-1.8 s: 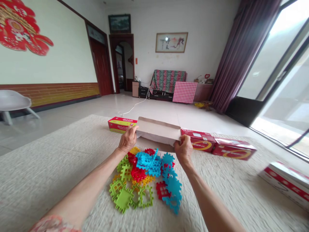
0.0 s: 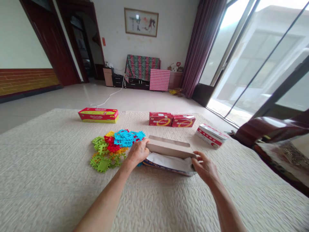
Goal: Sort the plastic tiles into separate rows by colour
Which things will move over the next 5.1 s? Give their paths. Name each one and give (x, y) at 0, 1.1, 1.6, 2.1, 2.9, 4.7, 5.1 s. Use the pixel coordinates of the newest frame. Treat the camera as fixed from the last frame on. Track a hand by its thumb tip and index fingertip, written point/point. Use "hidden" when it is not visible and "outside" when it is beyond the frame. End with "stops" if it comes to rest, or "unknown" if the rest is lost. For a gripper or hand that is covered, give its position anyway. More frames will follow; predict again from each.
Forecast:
blue cardboard box: (169, 159) (171, 159) (173, 159) (173, 162) (171, 161) (133, 119) (133, 117)
left hand: (145, 148)/(149, 141) (151, 147)/(150, 137) (151, 148)/(151, 146) (149, 149)/(152, 144) (149, 152)/(151, 153) (119, 118)/(119, 120) (119, 119)/(119, 121)
right hand: (192, 157)/(192, 153) (194, 156)/(196, 149) (200, 151)/(200, 148) (197, 156)/(197, 157) (194, 164)/(192, 165) (142, 122)/(145, 122) (139, 123)/(141, 122)

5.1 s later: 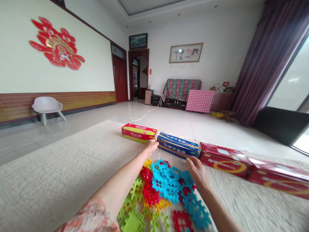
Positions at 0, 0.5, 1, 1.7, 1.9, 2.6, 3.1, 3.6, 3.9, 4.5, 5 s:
red and lime cardboard box: (139, 133) (139, 133) (136, 136) (238, 213) outside outside outside outside outside outside outside
left hand: (159, 144)/(159, 146) (136, 133)/(138, 131) (128, 135)/(129, 135) (200, 195)/(202, 196) outside outside (205, 222)/(206, 203) (196, 231)/(197, 193) (196, 228)/(198, 189) (199, 227)/(195, 185) (202, 228)/(197, 180)
right hand: (189, 158)/(189, 157) (159, 145)/(157, 140) (151, 139)/(149, 140) outside unknown

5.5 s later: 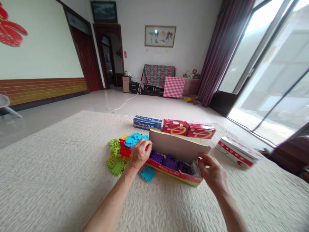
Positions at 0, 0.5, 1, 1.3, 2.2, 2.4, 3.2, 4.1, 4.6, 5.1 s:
red and lime cardboard box: (176, 162) (175, 164) (174, 168) (172, 169) (175, 171) (176, 173) (162, 137) (154, 126) (147, 120) (168, 133)
bunch of purple plastic tiles: (170, 163) (170, 163) (170, 163) (170, 163) (180, 178) (180, 178) (159, 134) (147, 145) (146, 153) (146, 153)
left hand: (150, 145)/(152, 144) (150, 150)/(154, 139) (147, 147)/(152, 142) (146, 147)/(152, 142) (147, 150)/(153, 143) (147, 150)/(152, 148) (139, 125)/(139, 123) (129, 120)/(132, 116) (125, 116)/(128, 112) (144, 125)/(143, 116)
right hand: (200, 160)/(199, 156) (198, 161)/(199, 151) (198, 165)/(199, 161) (200, 170)/(198, 168) (208, 180)/(204, 171) (207, 181)/(204, 170) (187, 145)/(187, 137) (172, 132)/(173, 126) (167, 128)/(168, 122) (191, 141)/(194, 133)

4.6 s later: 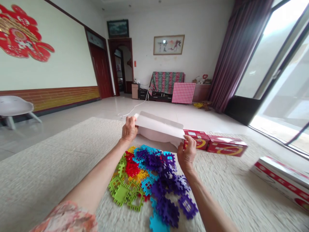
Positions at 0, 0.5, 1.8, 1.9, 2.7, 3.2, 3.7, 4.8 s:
red and lime cardboard box: (159, 132) (188, 152) outside outside outside outside outside outside
left hand: (133, 126)/(137, 121) (156, 139)/(154, 127) (175, 213)/(177, 184) (175, 212)/(175, 183) (173, 194)/(175, 183) (180, 197)/(178, 187) (179, 197)/(180, 186) (179, 194)/(180, 188)
right hand: (184, 144)/(186, 136) (223, 167)/(224, 153) outside outside outside outside outside outside

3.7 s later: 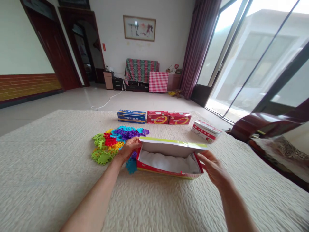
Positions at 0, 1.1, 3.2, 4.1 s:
red and lime cardboard box: (169, 159) (169, 163) (134, 122) (96, 115)
left hand: (142, 145)/(144, 141) (142, 143)/(143, 142) (109, 128)/(111, 121) (86, 119)/(81, 117)
right hand: (197, 153)/(196, 151) (197, 166)/(193, 156) unknown

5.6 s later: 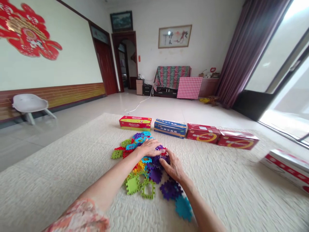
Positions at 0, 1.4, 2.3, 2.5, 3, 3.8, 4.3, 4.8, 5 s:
bunch of light blue plastic tiles: (142, 139) (142, 139) (142, 139) (142, 139) (142, 139) (151, 141) (153, 144) (136, 149) (132, 147)
bunch of purple plastic tiles: (158, 166) (163, 156) (162, 156) (162, 157) (158, 154) (155, 160) (150, 159) (147, 169) (144, 172)
bunch of green plastic tiles: (135, 182) (123, 176) (129, 177) (121, 175) (82, 182) (104, 160) stops
bunch of red plastic tiles: (128, 153) (128, 153) (128, 154) (126, 152) (118, 148) (129, 172) (129, 172) (119, 152) (111, 154)
bunch of yellow plastic tiles: (139, 167) (125, 168) (130, 160) (123, 160) (108, 161) (115, 160) (115, 160) (106, 162) (102, 163)
left hand: (162, 153)/(163, 146) (155, 196)/(159, 174) (147, 193)/(149, 168) (139, 189)/(141, 168) (106, 158)/(109, 149) (149, 137)/(151, 136) (150, 142)/(152, 140) (139, 144)/(142, 143) (130, 143)/(133, 142)
right hand: (163, 159)/(165, 150) (167, 201)/(174, 171) (157, 197)/(158, 169) (146, 200)/(148, 171) (112, 177)/(115, 157) (155, 152)/(161, 145) (152, 155)/(159, 145) (140, 154)/(146, 146) (130, 154)/(136, 146)

